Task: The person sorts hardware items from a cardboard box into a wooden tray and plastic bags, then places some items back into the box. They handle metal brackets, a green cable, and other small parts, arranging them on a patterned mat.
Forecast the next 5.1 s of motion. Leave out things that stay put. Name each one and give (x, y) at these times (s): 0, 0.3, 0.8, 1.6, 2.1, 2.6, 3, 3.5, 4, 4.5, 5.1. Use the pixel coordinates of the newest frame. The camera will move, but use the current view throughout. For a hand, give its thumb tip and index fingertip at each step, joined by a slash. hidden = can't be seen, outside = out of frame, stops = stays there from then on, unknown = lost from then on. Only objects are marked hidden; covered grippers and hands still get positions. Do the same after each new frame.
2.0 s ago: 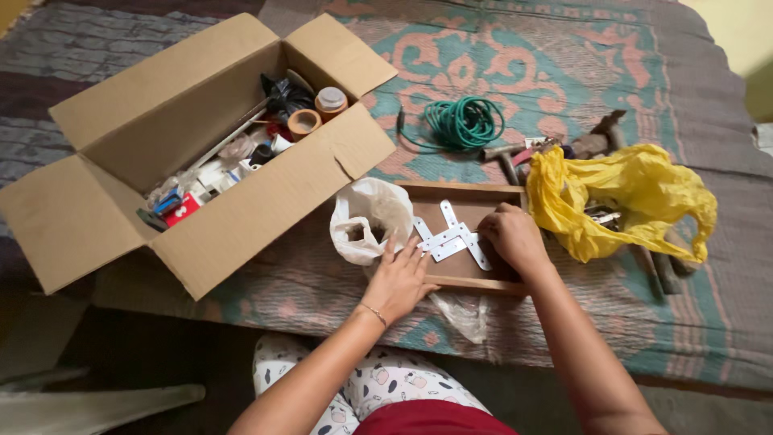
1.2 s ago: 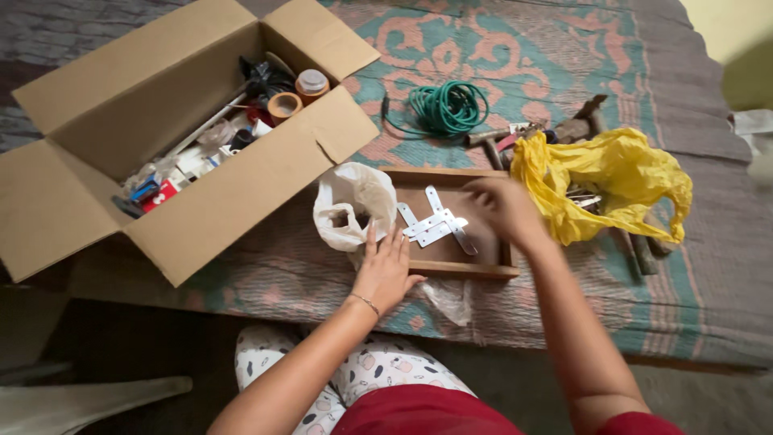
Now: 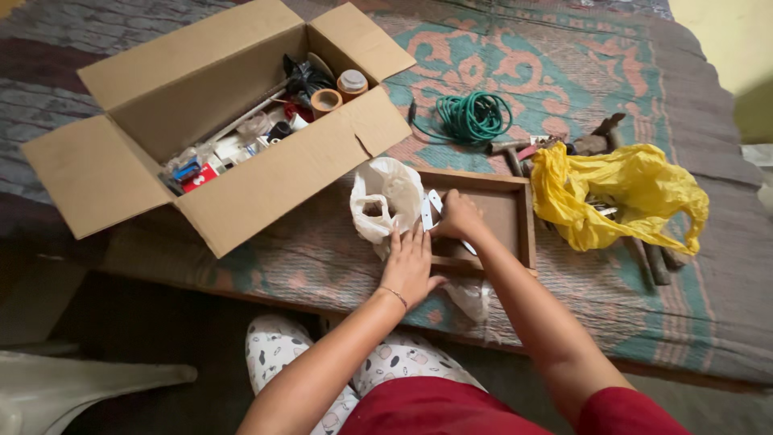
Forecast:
bunch of flat metal brackets: (435, 217) (431, 216) (462, 209) (601, 201) hidden hidden hidden hidden hidden hidden hidden
white plastic bag: (385, 201) (385, 201) (385, 201) (385, 201) (385, 201) (379, 193) (411, 214) (422, 86) outside outside outside
left hand: (445, 280)/(424, 229) (446, 281)/(423, 228) (447, 284)/(423, 226) (444, 288)/(420, 230) (454, 283)/(450, 239) (371, 213)/(368, 222) (384, 225)/(376, 210) (376, 119)/(381, 113) outside outside outside
right hand: (429, 235)/(451, 200) (433, 235)/(442, 219) (458, 222)/(462, 205) (594, 204)/(603, 183) (519, 170)/(517, 159) (413, 197)/(411, 201) (446, 202)/(435, 205) (478, 47)/(437, 63) outside outside outside

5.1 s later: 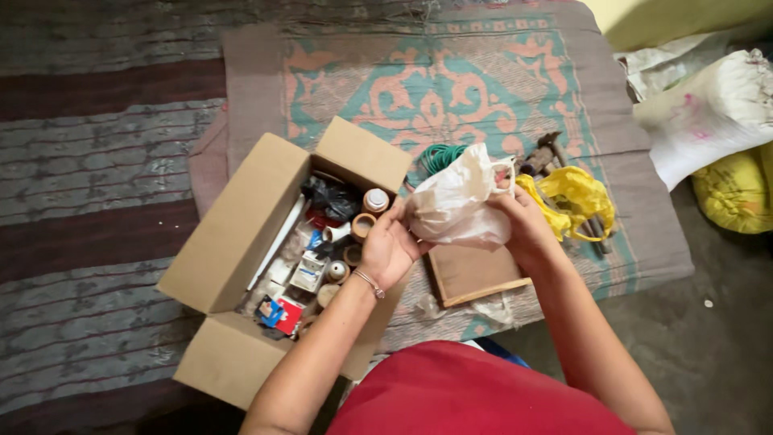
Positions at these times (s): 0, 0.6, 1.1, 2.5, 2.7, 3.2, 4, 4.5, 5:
white plastic bag: (459, 202) (515, 199) (554, 185) (609, 135) (616, 130) (597, 144) (564, 146) (572, 134) (593, 127)
left hand: (397, 203)/(424, 193) (458, 206)/(468, 201) (546, 195)/(529, 189) (516, 132)/(520, 130) (531, 124)/(531, 118) (543, 134)/(513, 105) (549, 143)/(535, 129) (577, 130)/(551, 103) (573, 123)/(542, 89)
right hand: (493, 197)/(481, 182) (525, 199)/(519, 191) (535, 216)/(532, 204) (616, 135)/(606, 132) (620, 102)/(608, 99) (591, 109)/(574, 92) (535, 137)/(526, 128) (540, 129)/(526, 123) (574, 95)/(555, 101)

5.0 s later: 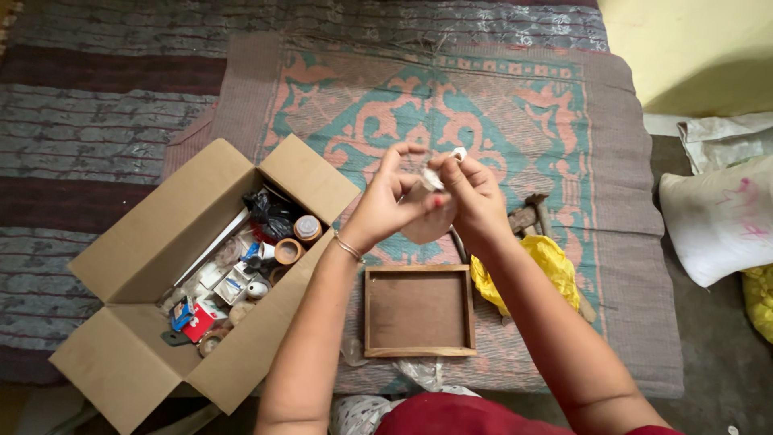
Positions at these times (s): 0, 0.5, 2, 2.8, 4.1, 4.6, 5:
white plastic bag: (430, 208) (412, 219) (267, 240) (141, 227) (303, 228) (381, 260) (408, 271)
left hand: (439, 195)/(424, 150) (407, 197)/(402, 156) (231, 183)/(263, 203) (120, 169)/(149, 183) (313, 204)/(310, 197) (379, 234)/(384, 220) (405, 241)/(409, 232)
right hand: (451, 164)/(432, 166) (427, 194)/(430, 153) (277, 240)/(283, 252) (157, 221)/(157, 226) (316, 211)/(316, 200) (383, 242)/(383, 234) (413, 251)/(411, 246)

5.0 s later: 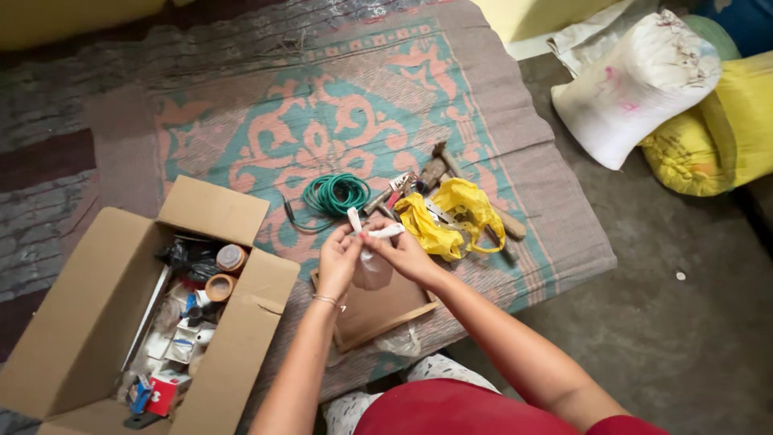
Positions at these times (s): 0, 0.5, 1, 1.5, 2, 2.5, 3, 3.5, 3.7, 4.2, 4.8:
white plastic bag: (372, 260) (398, 229) (402, 207) (410, 203) (422, 218) (417, 222) (399, 212) (401, 236) (361, 197) (368, 291) (191, 376)
left hand: (359, 233)/(359, 224) (392, 206)/(365, 181) (380, 184)/(356, 159) (361, 190)/(350, 170) (394, 195)/(384, 170) (414, 226)/(360, 147) (376, 178)/(354, 139) (372, 186)/(376, 196) (309, 200)/(313, 206) (366, 295)/(367, 285) (169, 382)/(169, 373)
right hand: (368, 238)/(365, 235) (402, 219)/(400, 213) (423, 185)/(411, 182) (445, 171)/(426, 159) (437, 149)/(415, 149) (420, 177)/(402, 185) (411, 198)/(407, 187) (404, 216)/(421, 222) (398, 240)/(434, 240) (333, 276)/(356, 266) (194, 372)/(179, 357)

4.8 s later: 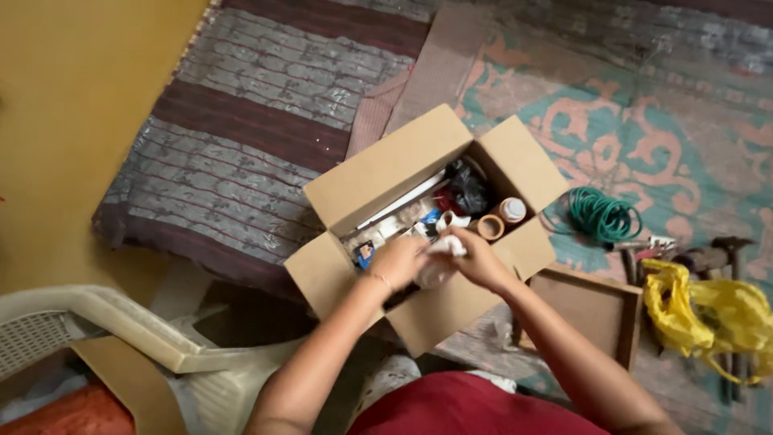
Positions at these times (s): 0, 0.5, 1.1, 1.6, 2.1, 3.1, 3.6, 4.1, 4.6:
white plastic bag: (438, 261) (358, 227) (356, 228) (349, 228) stops
yellow plastic bag of hardware: (704, 313) (704, 313) (704, 313) (704, 313) (676, 286) (640, 295) (630, 288) (594, 278) (557, 288)
left hand: (426, 254)/(425, 247) (330, 197)/(332, 187) (349, 214)/(351, 205) (409, 237)/(407, 231) (593, 258)/(597, 241) (654, 285)/(625, 246) (618, 269)/(628, 256) (579, 265)/(591, 249) (538, 282)/(539, 251)
right hand: (443, 260)/(440, 242) (360, 216)/(368, 206) (343, 255)/(346, 240) (483, 248)/(479, 227) (686, 301)/(708, 287) (731, 312)/(723, 310) (733, 309)/(713, 301) (700, 299)/(681, 294) (662, 298)/(682, 282)

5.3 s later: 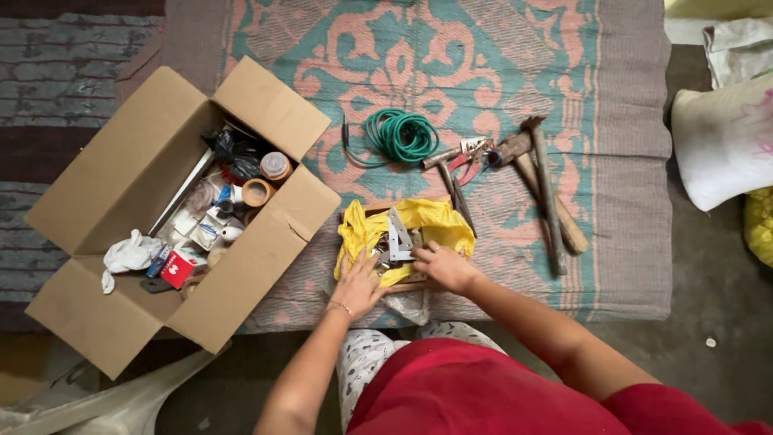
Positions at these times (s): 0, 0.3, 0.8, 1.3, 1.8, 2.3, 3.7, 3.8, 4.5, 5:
bunch of flat metal brackets: (399, 240) (399, 240) (397, 242) (394, 248) (389, 242) (394, 257) (402, 264) (403, 266) (463, 261) (496, 241)
yellow plastic bag of hardware: (403, 242) (402, 246) (389, 243) (395, 246) (392, 249) (393, 275) (408, 293) stops
left hand: (386, 289)/(374, 285) (380, 274)/(375, 257) (364, 248)/(367, 217) (380, 266)/(371, 211) (378, 255)/(374, 211) (373, 254)/(378, 220) (377, 257)/(387, 237) (378, 252)/(385, 234) (375, 253)/(377, 230) (369, 256)/(378, 241)
right hand: (428, 272)/(416, 265) (436, 263)/(434, 258) (395, 266)/(411, 225) (401, 272)/(406, 252) (384, 259)/(394, 233) (392, 265)/(397, 254) (403, 251)/(405, 243) (402, 252)/(404, 244) (473, 228)/(463, 235) (503, 219)/(508, 227)

